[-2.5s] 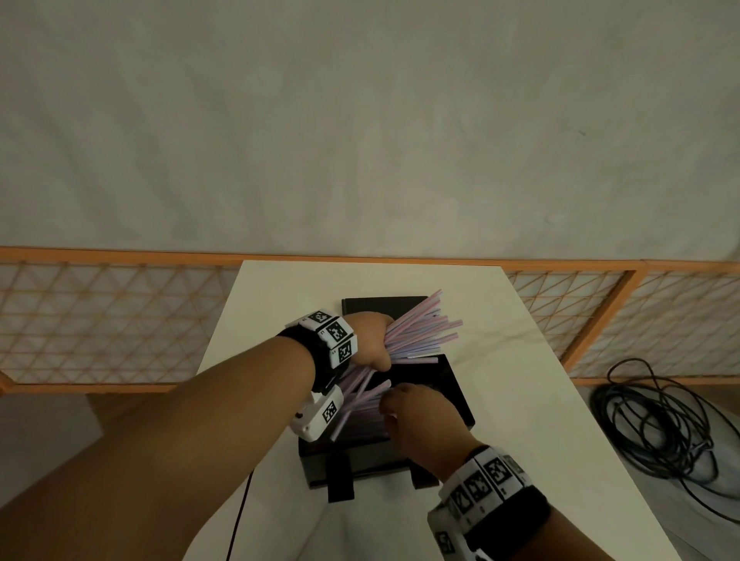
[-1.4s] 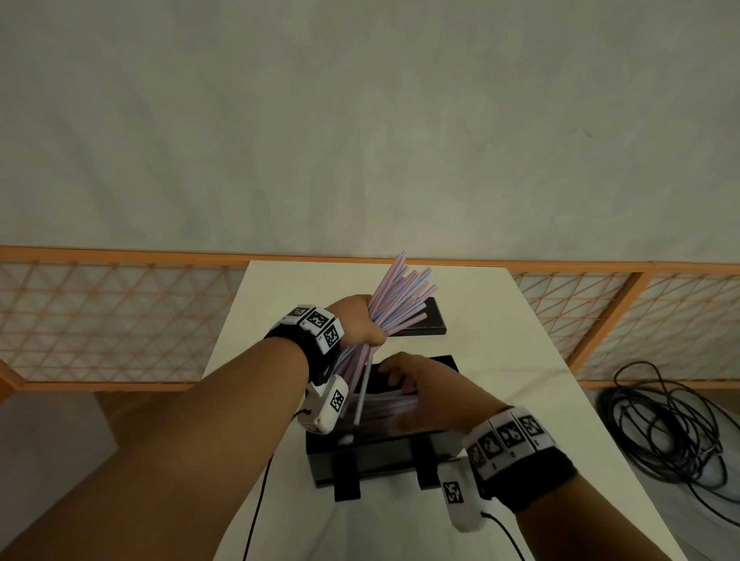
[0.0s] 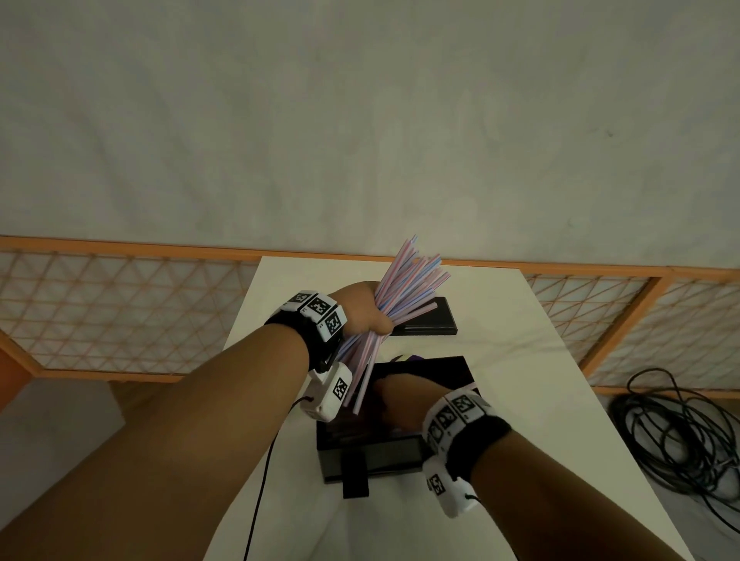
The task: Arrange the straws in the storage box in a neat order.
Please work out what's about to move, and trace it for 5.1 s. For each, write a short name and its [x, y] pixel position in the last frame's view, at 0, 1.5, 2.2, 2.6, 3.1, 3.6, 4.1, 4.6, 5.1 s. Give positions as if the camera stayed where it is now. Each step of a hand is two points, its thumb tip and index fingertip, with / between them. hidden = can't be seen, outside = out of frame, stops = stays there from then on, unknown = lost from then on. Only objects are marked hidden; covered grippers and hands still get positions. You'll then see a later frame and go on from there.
large bundle of pink and purple straws: [385, 317] [373, 307] [389, 319] [389, 324] [414, 338] [429, 366] [423, 394] [423, 392] [414, 379]
left hand: [390, 331]/[388, 316] [383, 320]/[379, 305] [396, 332]/[396, 317] [396, 336]/[396, 319] [417, 350]/[426, 323] [409, 379]/[414, 358] [402, 424]/[404, 375] [388, 411]/[399, 384] [386, 405]/[397, 368]
right hand: [382, 413]/[383, 404] [427, 347]/[419, 335] [400, 418]/[405, 395] [398, 413]/[406, 388] [429, 379]/[420, 375] [477, 333]/[469, 326] [460, 353]/[452, 345] [453, 348]/[447, 346] [475, 359]/[461, 360]

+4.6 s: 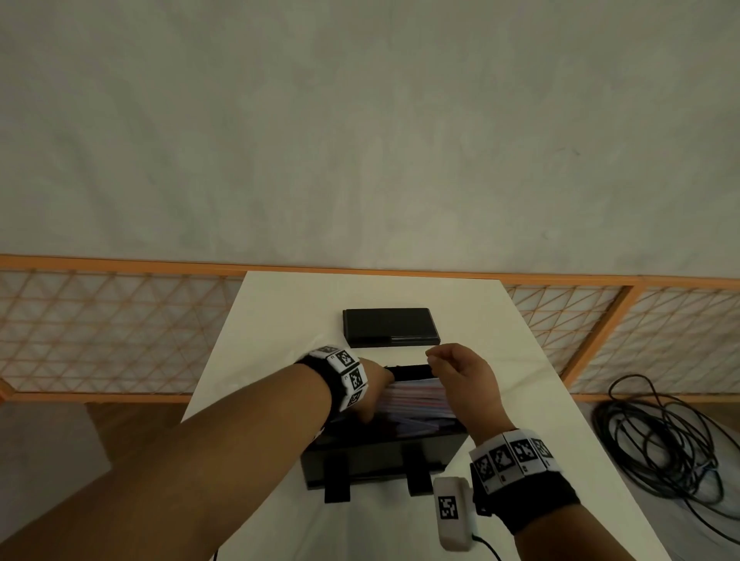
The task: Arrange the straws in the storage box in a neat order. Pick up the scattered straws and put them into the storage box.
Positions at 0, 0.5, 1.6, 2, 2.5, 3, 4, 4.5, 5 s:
black storage box: [384, 433] [384, 433] [384, 433] [384, 433] [384, 433] [384, 433] [371, 467] [363, 451] [348, 448]
large bundle of pink and purple straws: [405, 400] [396, 387] [372, 411] [372, 411] [380, 407] [378, 414] [350, 466] stops
left hand: [371, 420]/[382, 394] [368, 414]/[380, 378] [353, 374]/[365, 357] [346, 424]/[335, 372] [373, 430]/[352, 387] [353, 470]/[348, 394] [324, 487]/[323, 452] [309, 492]/[312, 455] [297, 489]/[309, 460]
right hand: [433, 356]/[427, 354] [454, 367]/[442, 368] [439, 392]/[425, 378] [409, 412]/[400, 398] [401, 414]/[411, 412] [404, 432]/[404, 416] [428, 360]/[425, 361] [374, 431]/[367, 383] [358, 455]/[362, 392]

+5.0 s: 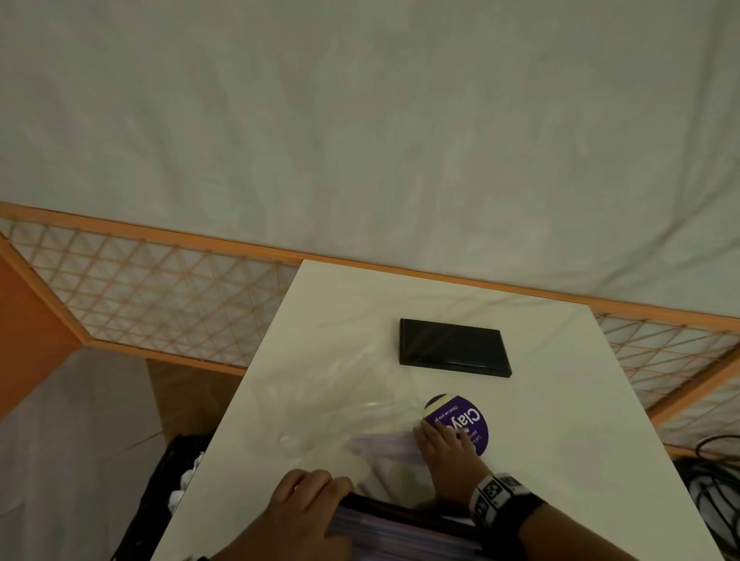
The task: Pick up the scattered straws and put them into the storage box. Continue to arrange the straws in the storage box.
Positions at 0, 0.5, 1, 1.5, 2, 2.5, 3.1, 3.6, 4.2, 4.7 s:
black storage box: [407, 536] [401, 553] outside [422, 557] [442, 479] [429, 485] [429, 485] [432, 475] [510, 354] [444, 485]
small bunch of pink and purple straws: [405, 446] [410, 447] [417, 450] [460, 398] [524, 348] [486, 406] [412, 464] hidden hidden hidden
left hand: outside/[354, 522] outside/[347, 540] [320, 556]/[352, 491] [354, 531]/[369, 475] [406, 544]/[407, 405] [461, 448]/[420, 324] [395, 405]/[392, 376] [381, 448]/[352, 385] [373, 343]/[380, 297] [384, 442]/[376, 429]
right hand: [406, 506]/[415, 425] [390, 505]/[409, 434] [436, 474]/[421, 435] [465, 411]/[463, 409] [480, 359]/[481, 345] [447, 387]/[447, 385] [421, 466]/[424, 409] [526, 451]/[521, 457] [650, 332]/[618, 318] [540, 451]/[524, 448]

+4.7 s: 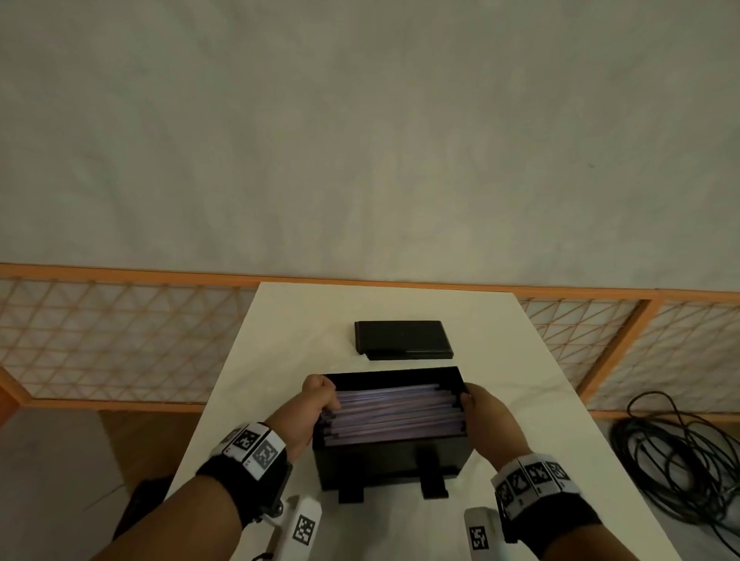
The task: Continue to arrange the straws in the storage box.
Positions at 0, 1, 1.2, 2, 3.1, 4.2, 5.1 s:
large bundle of pink and purple straws: [391, 415] [397, 414] [397, 413] [389, 417] [386, 347] [375, 348] [359, 342]
left hand: [339, 400]/[333, 394] [383, 427]/[375, 399] [379, 424]/[379, 397] [368, 426]/[369, 414] [366, 374]/[367, 354] [356, 377]/[356, 356] [344, 370]/[343, 350]
right hand: [466, 395]/[456, 398] [429, 402]/[432, 405] [426, 398]/[431, 405] [398, 402]/[407, 402] [365, 420]/[376, 411] [370, 428]/[384, 403] [370, 428]/[373, 396]

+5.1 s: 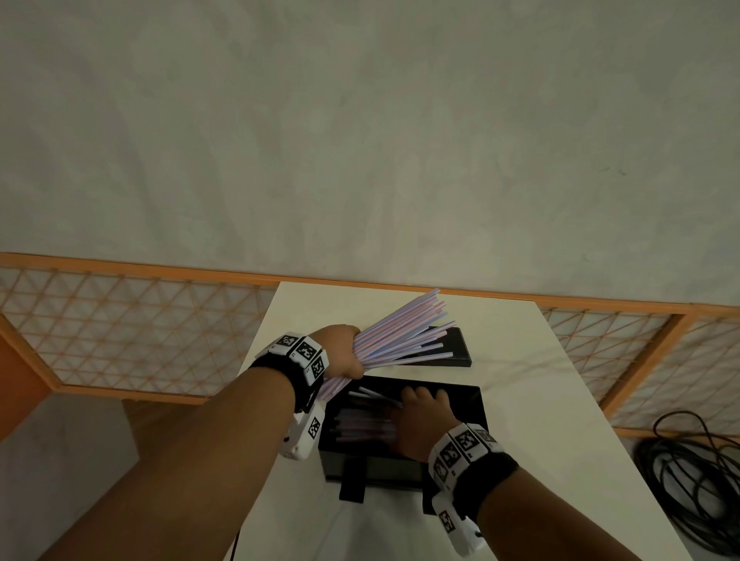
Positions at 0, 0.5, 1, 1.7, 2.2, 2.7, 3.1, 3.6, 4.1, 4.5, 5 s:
large bundle of pink and purple straws: [378, 347] [375, 346] [383, 328] [425, 399] [409, 411] [407, 397] [404, 408] [405, 415] [398, 412] [403, 413] [395, 412]
a few pink straws: [375, 397] [398, 374] [458, 355] hidden hidden hidden hidden hidden hidden hidden hidden
left hand: [362, 374]/[362, 354] [361, 373]/[358, 355] [369, 358]/[366, 341] [386, 404]/[392, 383] [383, 431]/[390, 377] [372, 456]/[371, 382] [376, 460]/[364, 382] [388, 453]/[365, 389] [404, 449]/[378, 405] [381, 451]/[377, 407] [381, 447]/[349, 443]
right hand: [386, 434]/[389, 402] [397, 415]/[398, 376] [456, 367]/[466, 338] [508, 384]/[506, 374] [445, 411]/[452, 382] [395, 463]/[406, 422] [409, 456]/[412, 423] [409, 454]/[436, 426] [409, 401]/[445, 400] [425, 425]/[446, 428] [404, 439]/[425, 445]

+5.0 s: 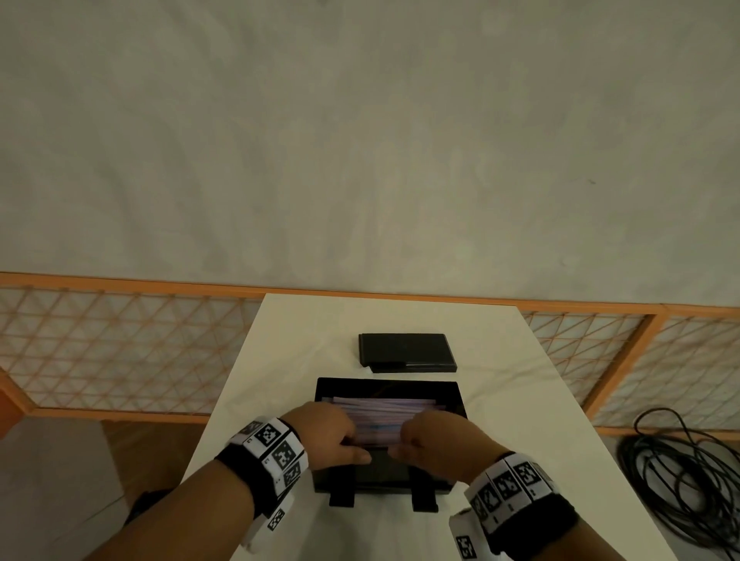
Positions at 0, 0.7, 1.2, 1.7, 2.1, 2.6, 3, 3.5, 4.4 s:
large bundle of pink and purple straws: [382, 420] [386, 418] [390, 418] [397, 420] [386, 421] [381, 420] [384, 413] [392, 406] [363, 426]
left hand: [369, 455]/[337, 453] [380, 431]/[378, 417] [382, 428]/[368, 398] [388, 428]/[365, 396] [379, 431]/[354, 395] [351, 409]/[355, 390] [318, 387]/[328, 371] [379, 425]/[363, 383] [358, 391]/[359, 377]
right hand: [391, 446]/[412, 451] [389, 412]/[416, 391] [399, 420]/[420, 400] [405, 396]/[417, 402] [409, 401]/[428, 399] [420, 415]/[421, 417] [369, 475]/[375, 459] [371, 476]/[368, 443] [375, 451]/[366, 413]

